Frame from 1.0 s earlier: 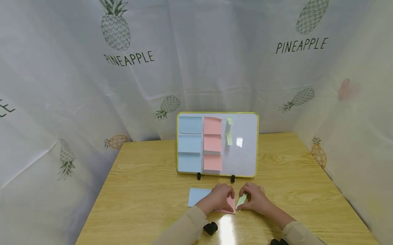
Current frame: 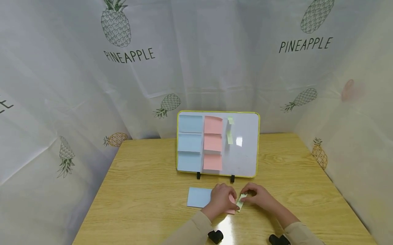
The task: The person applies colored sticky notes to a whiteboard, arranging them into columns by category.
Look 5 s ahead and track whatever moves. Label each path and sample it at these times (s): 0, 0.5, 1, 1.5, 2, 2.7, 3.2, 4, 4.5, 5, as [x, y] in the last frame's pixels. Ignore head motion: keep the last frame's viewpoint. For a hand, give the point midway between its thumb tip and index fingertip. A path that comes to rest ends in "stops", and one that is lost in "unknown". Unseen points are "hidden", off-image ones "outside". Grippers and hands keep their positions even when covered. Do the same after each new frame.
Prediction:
narrow light green sticky note: [242, 200] [243, 195] [243, 192] [243, 187] [245, 185] [245, 181] [245, 177] [240, 169] [235, 162] [229, 158]
right hand: [243, 200] [246, 196] [248, 193] [245, 189] [248, 184] [250, 177] [251, 174] [247, 172] [238, 169] [232, 163]

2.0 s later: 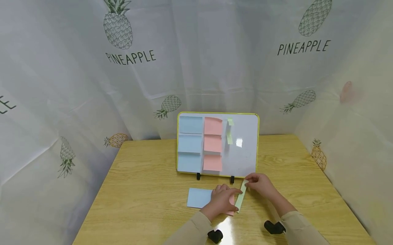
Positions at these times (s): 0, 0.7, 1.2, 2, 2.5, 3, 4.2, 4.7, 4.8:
narrow light green sticky note: [244, 185] [244, 181] [245, 177] [240, 170] [234, 162] [228, 159] stops
left hand: [244, 205] [244, 205] [243, 205] [243, 205] [243, 205] [241, 204] [224, 158] [227, 159] [227, 160]
right hand: [247, 185] [250, 177] [251, 174] [247, 173] [237, 169] [232, 164] stops

